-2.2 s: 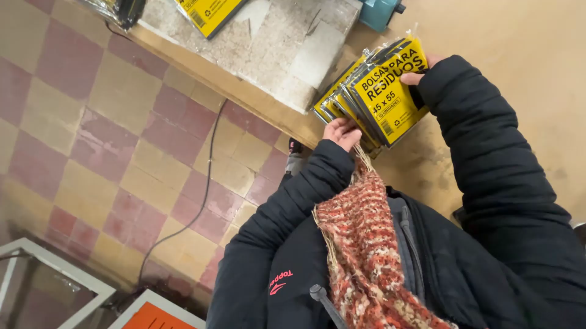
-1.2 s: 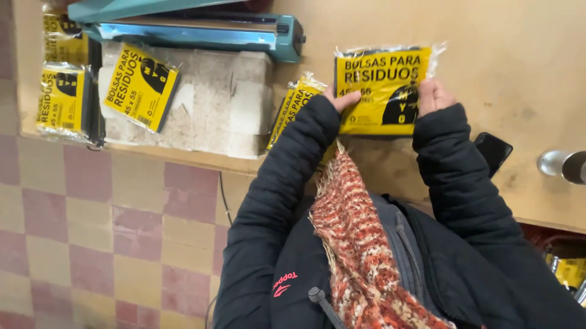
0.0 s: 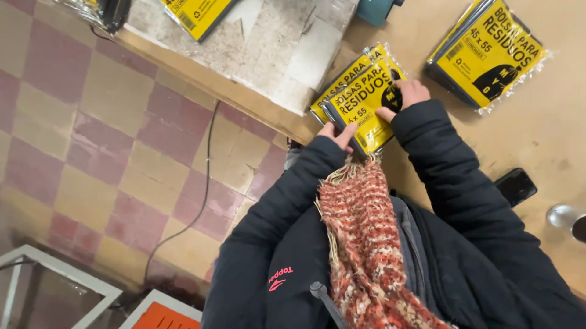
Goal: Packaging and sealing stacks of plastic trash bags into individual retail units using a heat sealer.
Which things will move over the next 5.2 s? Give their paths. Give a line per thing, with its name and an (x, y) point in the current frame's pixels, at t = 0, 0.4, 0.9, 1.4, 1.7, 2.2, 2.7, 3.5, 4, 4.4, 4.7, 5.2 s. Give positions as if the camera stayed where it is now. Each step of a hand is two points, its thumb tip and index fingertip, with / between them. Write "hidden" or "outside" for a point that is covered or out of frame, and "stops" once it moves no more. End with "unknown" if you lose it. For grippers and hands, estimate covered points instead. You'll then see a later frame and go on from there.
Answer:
stack of yellow trash bag packs: (489, 55) (489, 55) (489, 55) (489, 55) (489, 55) (489, 55) (489, 55) (489, 55) (490, 69) (499, 69) (505, 59) (520, 51)
bunch of yellow trash bag packs: (366, 106) (466, 87) (482, 56) (482, 59) (482, 59) (482, 59) (482, 59) (482, 59) hidden hidden hidden hidden
bunch of yellow trash bag packs: (341, 86) (341, 86) (341, 86) (341, 86) (357, 99) (363, 98) (361, 115) (408, 111) (481, 70) hidden hidden hidden
left hand: (350, 126)/(345, 124) (434, 76)/(432, 54) (447, 38)/(449, 13) (365, 97)/(358, 112) (337, 140)/(327, 129) (346, 137)/(331, 117) (357, 148)/(353, 143) (382, 123)/(374, 119) (467, 58)/(456, 33) (485, 53)/(472, 18) (528, 43)/(521, 12) (502, 38)/(478, 39)
right hand: (380, 110)/(397, 83) (491, 92)/(482, 87) (514, 65)/(531, 59) (447, 89)/(454, 77) (383, 104)/(400, 77) (403, 100)/(411, 101) (391, 113)/(400, 102) (413, 120)/(433, 103) (494, 80)/(512, 81) (491, 92)/(511, 97) (415, 122)/(409, 120) (506, 71)/(501, 63)

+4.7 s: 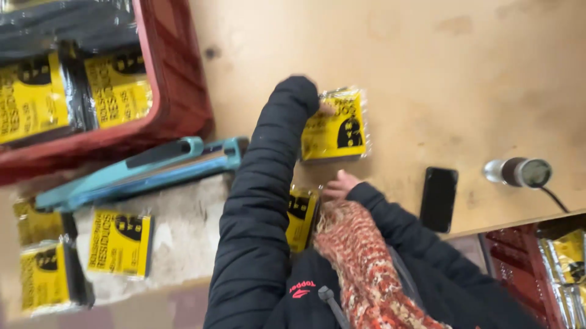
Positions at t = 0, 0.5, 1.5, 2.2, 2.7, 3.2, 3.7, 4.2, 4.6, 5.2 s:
stack of yellow trash bag packs: (333, 125) (346, 100) (323, 58) outside outside outside outside outside hidden hidden
small stack of yellow trash bag packs: (300, 218) (300, 218) (300, 218) (300, 218) (300, 218) (300, 218) (300, 218) (301, 197) (301, 182) (318, 165)
left hand: (340, 103)/(320, 84) (328, 99)/(318, 104) (337, 123)/(344, 107) (312, 35)/(314, 21) outside outside outside (304, 42)/(296, 36) (277, 187)/(276, 185) (306, 196)/(281, 166)
right hand: (331, 180)/(328, 178) (354, 109)/(349, 103) (378, 128)/(382, 120) (385, 132)/(383, 124) (376, 72)/(375, 66) outside outside (339, 48)/(343, 46) (319, 161)/(322, 142) (329, 147)/(334, 143)

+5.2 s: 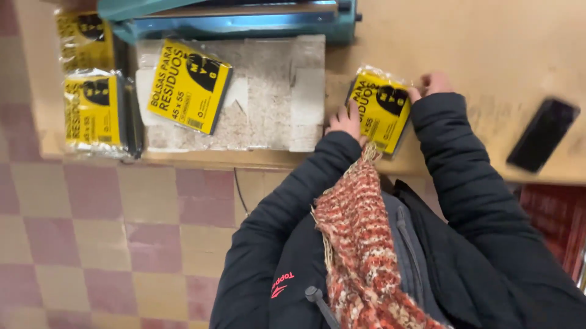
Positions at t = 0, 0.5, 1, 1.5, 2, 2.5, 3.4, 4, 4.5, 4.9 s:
small stack of yellow trash bag packs: (379, 111) (389, 113) (377, 106) (386, 108) (395, 101) (398, 103) (339, 116) stops
yellow trash bag pack: (190, 86) (190, 86) (190, 86) (190, 86) (190, 86) (190, 86) (204, 89) (209, 80) (208, 81) (188, 70)
teal heat sealer with lever: (229, 16) (229, 16) (229, 16) (229, 16) (229, 16) (229, 16) (229, 16) (229, 16) (222, 32) (235, 24)
left hand: (366, 139)/(351, 100) (363, 107)/(356, 103) (351, 112)/(343, 112) (364, 119)/(352, 101) (362, 111)/(356, 113) (348, 124)/(343, 107) (176, 54)/(179, 52) (179, 54)/(176, 55) (180, 57)/(175, 61) (145, 55)/(140, 61)
right hand: (409, 92)/(416, 89) (414, 117)/(424, 112) (407, 103)/(414, 106) (405, 107)/(415, 101) (417, 95)/(419, 95) (420, 97)/(443, 87) (251, 52)/(252, 51) (197, 43)/(200, 41) (210, 21)/(224, 12) (228, 14)/outside

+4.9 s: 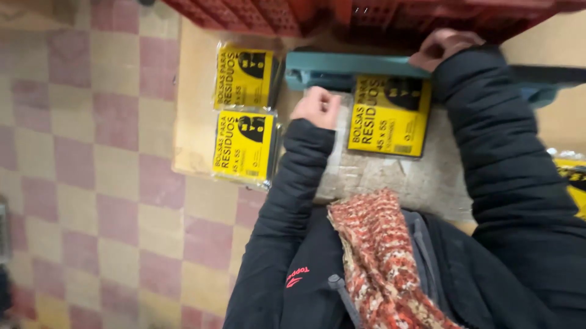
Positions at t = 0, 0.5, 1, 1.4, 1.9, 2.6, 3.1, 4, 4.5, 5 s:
yellow trash bag pack: (388, 116) (388, 116) (388, 116) (388, 116) (404, 132) (548, 180) (584, 204) stops
yellow trash bag pack: (244, 144) (244, 144) (239, 142) (240, 150) (328, 174) (444, 164) (431, 173) (406, 142) (401, 132) (399, 131)
teal heat sealer with lever: (421, 73) (410, 67) (418, 72) (421, 78) (457, 87) stops
left hand: (336, 94)/(326, 99) (218, 130)/(212, 132) (212, 121)/(210, 124) (205, 131)/(201, 125) (286, 157)/(282, 155) (369, 151)/(368, 145) (374, 150)/(373, 146) (372, 108)/(371, 108) (365, 102)/(356, 107) (365, 99)/(355, 104)
right hand: (412, 62)/(426, 49) (406, 55)/(421, 47) (399, 58)/(412, 48) (409, 51)/(412, 46) (424, 122)/(447, 102) outside (495, 177)/(502, 143) (448, 104)/(449, 104) (443, 91)/(451, 88) (435, 99)/(442, 100)

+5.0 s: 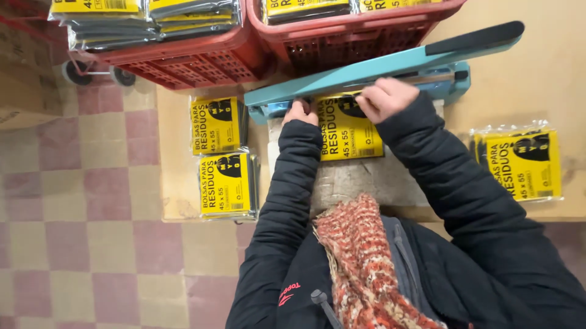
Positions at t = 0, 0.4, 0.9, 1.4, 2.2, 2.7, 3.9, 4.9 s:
yellow trash bag pack: (350, 126) (349, 130) (353, 122) (353, 122) (353, 122) (363, 123) (520, 166) (520, 166)
yellow trash bag pack: (215, 124) (215, 124) (215, 124) (215, 113) (214, 117) (264, 154) (364, 138) (347, 124)
teal heat sealer with lever: (364, 79) (359, 91) (357, 77) (353, 75) (360, 87) (376, 82) (376, 82) (356, 77)
left hand: (314, 101)/(307, 107) (314, 107)/(309, 109) (251, 98)/(246, 108) (199, 109)/(191, 113) (188, 113)/(180, 106) (234, 152)/(231, 149) (321, 134)/(320, 130) (314, 112)/(310, 112)
right hand: (363, 88)/(369, 89) (353, 80)/(362, 71) (360, 71)/(369, 65) (357, 67)/(367, 60) (370, 59)/(379, 55) (373, 121)/(387, 100) (417, 146)/(413, 124) (347, 67)/(359, 59)

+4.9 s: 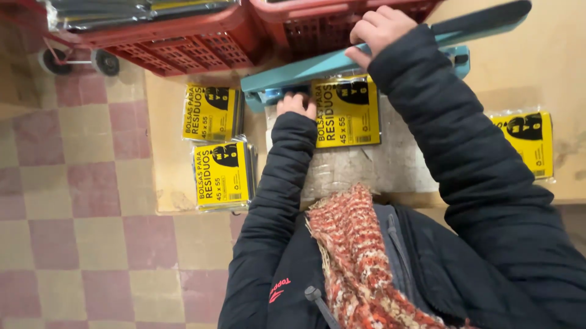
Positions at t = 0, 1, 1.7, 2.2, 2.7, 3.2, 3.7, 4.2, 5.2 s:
yellow trash bag pack: (347, 111) (344, 110) (344, 110) (353, 120) (488, 139) (543, 149) stops
yellow trash bag pack: (210, 112) (204, 107) (184, 94) (250, 183) (362, 144) (381, 140) (363, 118) (363, 118) (368, 115)
teal heat sealer with lever: (364, 62) (351, 58) (360, 68) (383, 68) (383, 68) (383, 68) (383, 68) (382, 70) (375, 73)
left hand: (311, 100)/(308, 101) (187, 102)/(178, 106) (171, 96)/(166, 91) (217, 167)/(217, 169) (295, 143)/(295, 136) (331, 130)/(332, 128) (327, 106)/(322, 107) (329, 104)/(323, 103) (202, 116)/(192, 119)
right hand: (348, 51)/(361, 42) (348, 58)/(356, 49) (353, 59)/(359, 49) (366, 113)/(380, 82) (519, 125)/(521, 113) (421, 140)/(415, 115) (384, 96)/(401, 86) (370, 53)/(385, 45) (365, 65)/(377, 52)

